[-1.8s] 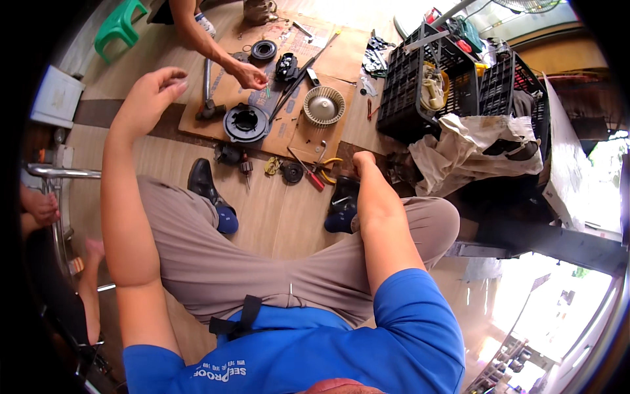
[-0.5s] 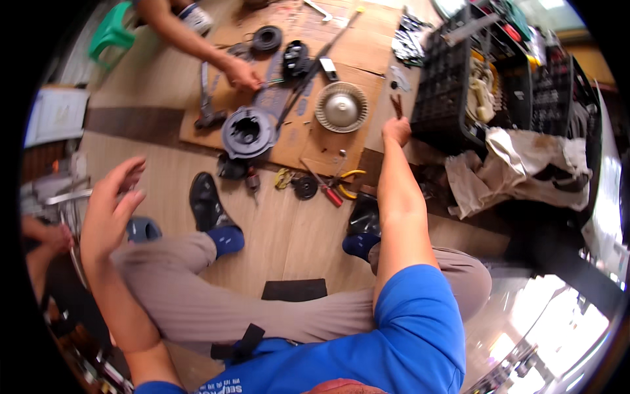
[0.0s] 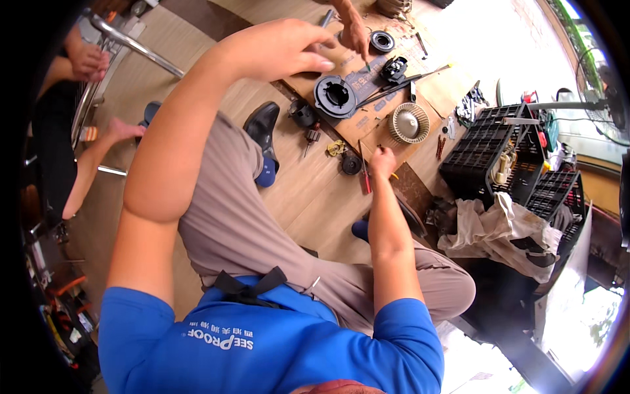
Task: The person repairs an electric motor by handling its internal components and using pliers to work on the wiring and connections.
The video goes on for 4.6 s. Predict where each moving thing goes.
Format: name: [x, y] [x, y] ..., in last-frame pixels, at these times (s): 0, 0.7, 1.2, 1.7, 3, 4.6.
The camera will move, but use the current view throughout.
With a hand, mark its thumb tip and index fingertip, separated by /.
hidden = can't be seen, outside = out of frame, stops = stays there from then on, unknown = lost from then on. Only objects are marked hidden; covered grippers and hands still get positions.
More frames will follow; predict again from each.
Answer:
motor rotor with copper windings: [312, 136] [312, 136] [316, 138] [320, 141] [381, 140] [374, 127]
left hand: [323, 61]/[329, 44] [353, 68]/[352, 50] [347, 72]/[352, 55] [332, 65]/[335, 50] [355, 115]/[368, 122] [342, 99]/[372, 126]
right hand: [380, 149]/[382, 149] [320, 164]/[325, 163] [301, 136]/[318, 136] [312, 142]/[318, 143] [368, 158]/[378, 137] unknown

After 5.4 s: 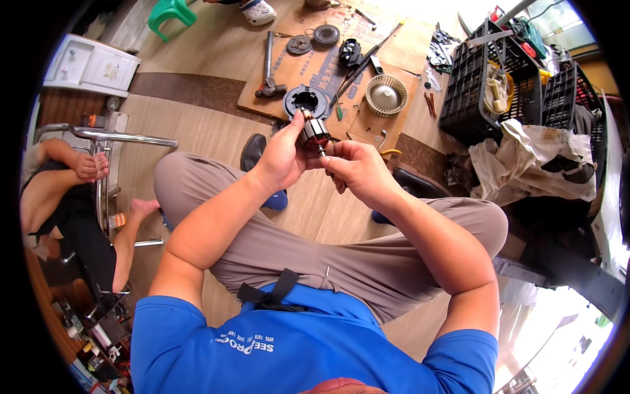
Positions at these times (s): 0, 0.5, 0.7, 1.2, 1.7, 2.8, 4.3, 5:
motor rotor with copper windings: [314, 133] [323, 134] [326, 138] [333, 139] [329, 141] [331, 139] [329, 140] [330, 146]
left hand: [296, 112]/[319, 127] [298, 117]/[324, 120] [304, 125]/[326, 121] [314, 134]/[331, 114] [327, 149]/[328, 117] [311, 131]/[328, 116] [315, 127]/[324, 131] [309, 134]/[323, 122]
right hand: [323, 158]/[321, 160] [325, 155]/[324, 157] [325, 158]/[325, 155] [333, 158]/[331, 154] [332, 158]/[330, 162] [334, 154]/[327, 160] [336, 153]/[327, 169] [332, 163]/[330, 168]

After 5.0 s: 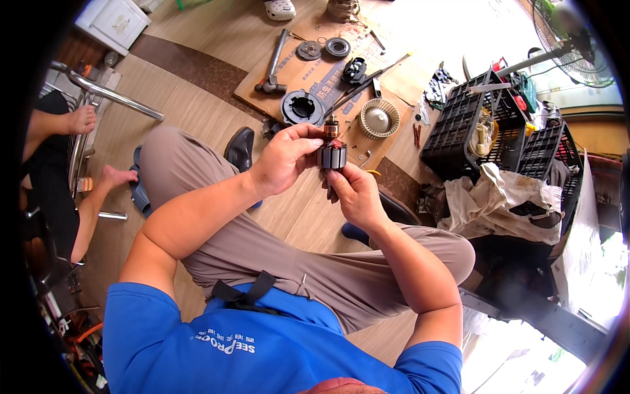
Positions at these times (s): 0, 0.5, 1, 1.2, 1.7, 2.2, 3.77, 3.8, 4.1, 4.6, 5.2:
motor rotor with copper windings: [332, 156] [328, 156] [317, 152] [312, 152] [300, 144] [291, 137] [304, 151] [303, 150] [301, 147] [305, 151] [311, 150]
yellow-handled pliers: [372, 173] [372, 173] [372, 173] [372, 173] [372, 173] hidden [369, 136] [370, 137] [376, 144] [358, 151] [357, 148]
left hand: [315, 139]/[331, 132] [313, 142]/[329, 133] [306, 133]/[323, 132] [306, 130]/[323, 130] [291, 124]/[310, 131] [279, 119]/[301, 124] [298, 125]/[328, 142] [296, 124]/[327, 141] stops
right hand: [329, 172]/[325, 177] [324, 174]/[323, 181] [337, 164]/[333, 173] [376, 158]/[379, 164] [372, 177]/[376, 177] [368, 179]/[370, 178] [375, 127]/[347, 129] [373, 131]/[346, 130] [369, 149]/[349, 137] [359, 158]/[361, 137] [358, 158]/[362, 132]

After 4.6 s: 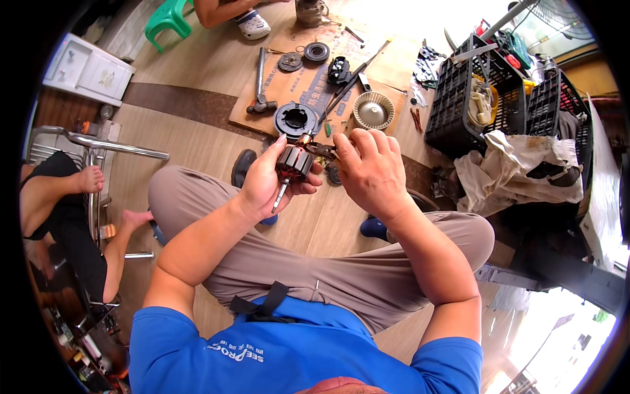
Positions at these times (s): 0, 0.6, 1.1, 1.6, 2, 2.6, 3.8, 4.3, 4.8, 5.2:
motor rotor with copper windings: [294, 163] [299, 161] [303, 161] [308, 165] [301, 161] [298, 162] [303, 165] stops

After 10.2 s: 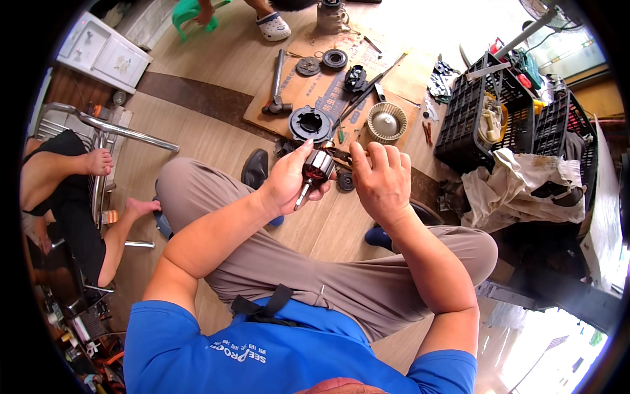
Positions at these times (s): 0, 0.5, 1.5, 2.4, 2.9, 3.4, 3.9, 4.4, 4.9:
yellow-handled pliers: [348, 158] [373, 148] [365, 162] [364, 165] [363, 166] [367, 165] [361, 169] [357, 169] [393, 161]
left hand: [306, 140]/[329, 153] [318, 152]/[332, 162] [302, 133]/[328, 151] [326, 177]/[329, 150] [320, 169]/[333, 153] [318, 161]/[332, 149] [298, 131]/[326, 141] [312, 147]/[332, 143] [334, 162]/[333, 143]
right hand: [364, 167]/[358, 145] [375, 154]/[374, 136] [360, 168]/[366, 156] [356, 172]/[363, 158] [357, 173]/[364, 157] [362, 174]/[369, 147] [349, 185]/[348, 167] [358, 184]/[368, 151] [390, 174]/[399, 162]

